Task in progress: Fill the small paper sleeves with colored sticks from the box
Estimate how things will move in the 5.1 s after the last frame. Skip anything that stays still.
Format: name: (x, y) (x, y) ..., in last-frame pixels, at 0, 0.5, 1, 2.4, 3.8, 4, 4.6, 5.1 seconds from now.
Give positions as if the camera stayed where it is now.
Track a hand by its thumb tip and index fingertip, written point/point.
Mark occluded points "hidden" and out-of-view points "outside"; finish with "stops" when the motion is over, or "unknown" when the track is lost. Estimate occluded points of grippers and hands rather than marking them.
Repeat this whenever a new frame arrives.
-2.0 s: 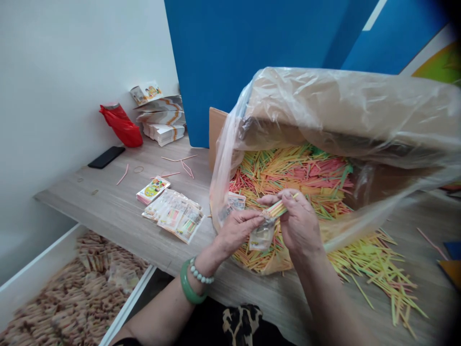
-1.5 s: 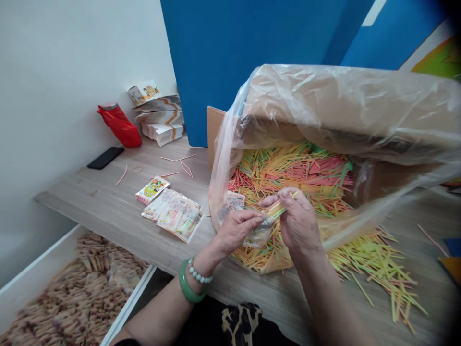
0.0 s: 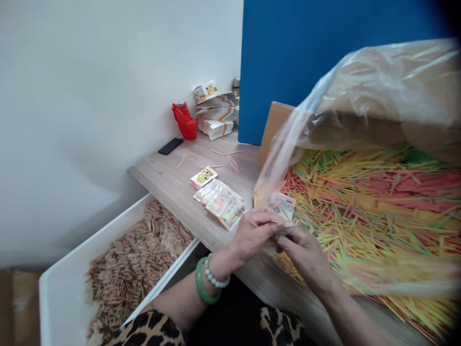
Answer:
small printed sleeve: (278, 227) (236, 211) stops
small printed sleeve: hidden (279, 217) (305, 215) (292, 211) (338, 221) (339, 224) (331, 218) (317, 205)
left hand: (286, 222)/(289, 229) (234, 198)/(233, 189) unknown
right hand: (269, 234)/(271, 240) (285, 221)/(287, 222) (316, 218)/(307, 230) (345, 220)/(336, 222) (318, 211)/(305, 214) (308, 218)/(301, 218) (321, 218)/(311, 218) (318, 217)/(316, 218)

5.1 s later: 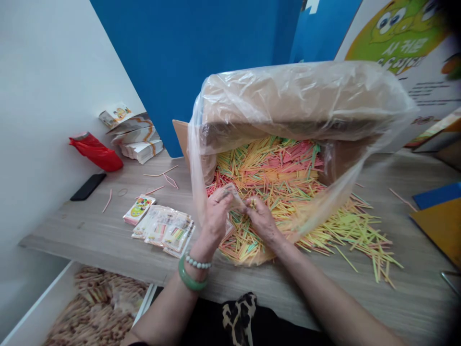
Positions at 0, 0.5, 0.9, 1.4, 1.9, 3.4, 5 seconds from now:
small printed sleeve: (235, 199) (235, 209) (242, 215) (240, 217) (242, 217) (246, 229) (230, 218)
bunch of colored sticks: (252, 205) (250, 205) (260, 199) (253, 204) (255, 205) (248, 213) hidden
left hand: (235, 194)/(235, 188) (242, 204)/(245, 203) (247, 212)/(245, 213) (244, 212)/(245, 212) unknown
right hand: (242, 207)/(243, 208) (244, 208)/(243, 210) (253, 198)/(254, 201) (251, 204)/(245, 204) (251, 204)/(249, 205) (247, 197)/(248, 205) unknown

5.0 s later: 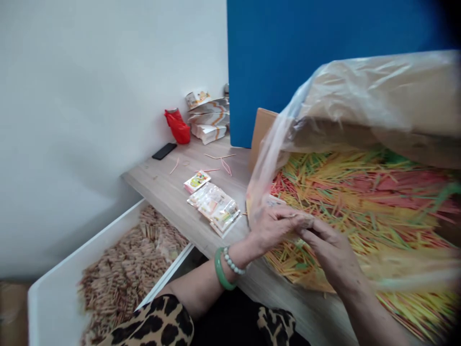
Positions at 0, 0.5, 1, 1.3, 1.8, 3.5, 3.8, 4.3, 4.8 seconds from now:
small printed sleeve: (303, 223) (230, 218) (218, 209) stops
small printed sleeve: hidden (271, 217) (267, 219) (269, 218) (298, 217) (306, 224) (312, 227) (325, 231) (293, 217)
left hand: (310, 219)/(312, 224) (242, 203)/(244, 207) (222, 194)/(215, 183) (244, 198)/(243, 190) (311, 208)/(302, 198) (313, 224)/(321, 227) (326, 226)/(330, 231) (340, 239)/(333, 245) (311, 217)/(302, 218)

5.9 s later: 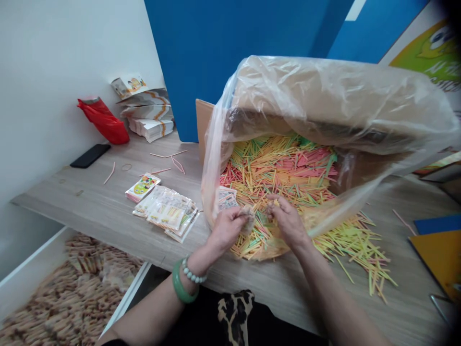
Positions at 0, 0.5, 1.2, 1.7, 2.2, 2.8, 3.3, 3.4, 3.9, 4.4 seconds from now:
small printed sleeve: (246, 220) (248, 215) (253, 220) (252, 227) (254, 230) (250, 228) (252, 227) (252, 227) (250, 225) (250, 216)
bunch of colored sticks: (272, 206) (272, 204) (282, 201) (273, 205) (271, 208) (265, 208) (259, 214) (259, 213) (257, 210) (256, 201)
left hand: (252, 219)/(249, 226) (255, 213)/(258, 210) (261, 220)/(251, 229) (267, 223)/(253, 229) (268, 230)/(256, 236) (263, 221)/(252, 229) (261, 226)/(242, 235) (260, 226)/(248, 235) (256, 212)/(258, 220) (253, 206)/(253, 214)
right hand: (265, 204)/(260, 199) (270, 199)/(267, 204) (289, 185)/(287, 190) (277, 191)/(277, 195) (280, 188)/(278, 193) (276, 195)/(276, 200) (256, 195)/(258, 203) (255, 193)/(259, 200) (257, 199)/(250, 206) (284, 183)/(262, 187)

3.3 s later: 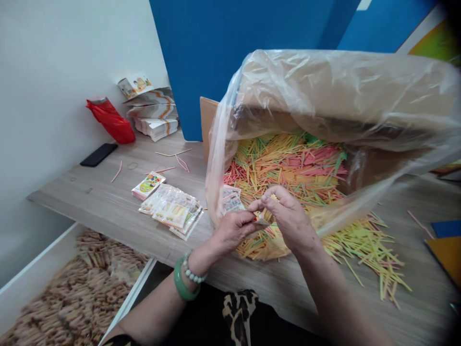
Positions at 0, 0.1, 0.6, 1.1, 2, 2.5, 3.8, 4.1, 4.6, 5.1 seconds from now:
small printed sleeve: (257, 226) (257, 226) (255, 223) (256, 215) (255, 219) (254, 219) (229, 223) (218, 221) (174, 206) (175, 207)
small printed sleeve: hidden hidden hidden hidden hidden hidden (226, 201) (226, 201) (233, 209) (273, 193)
bunch of colored sticks: (264, 212) (264, 211) (262, 209) (261, 200) hidden hidden hidden hidden hidden hidden
left hand: (266, 225)/(247, 234) (265, 225)/(253, 234) (261, 210)/(263, 219) (258, 204)/(258, 213) (262, 215)/(264, 223) (257, 207)/(255, 213) (234, 218)/(237, 220) (223, 212)/(227, 213) (183, 195)/(180, 184) (229, 203)/(227, 195)
right hand: (261, 193)/(263, 201) (261, 191)/(264, 199) (262, 197)/(255, 205) (290, 181)/(267, 186) (269, 206)/(254, 207) (260, 198)/(251, 196) (225, 230)/(225, 229) (215, 226)/(211, 230) (240, 211)/(242, 209) (264, 196)/(259, 196)

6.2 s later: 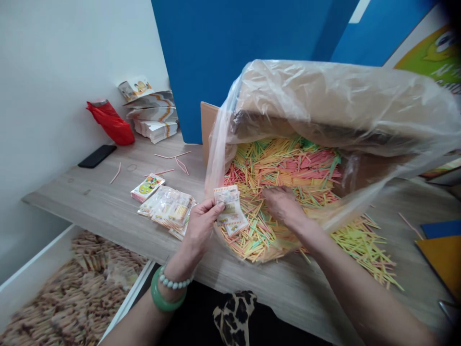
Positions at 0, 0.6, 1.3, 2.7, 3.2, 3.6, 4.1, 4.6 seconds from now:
small printed sleeve: (228, 205) (234, 208) (232, 204) (241, 207) (261, 214) (277, 219) (246, 210) (249, 212)
bunch of colored sticks: hidden hidden hidden hidden hidden hidden (259, 209) (282, 202)
left hand: (229, 203)/(229, 203) (235, 206)/(236, 205) (234, 203)/(233, 201) (240, 203)/(242, 204) unknown
right hand: (270, 201)/(264, 200) (251, 200)/(250, 198) (272, 188)/(271, 189) (268, 204)/(263, 204) (274, 194)/(267, 191) unknown

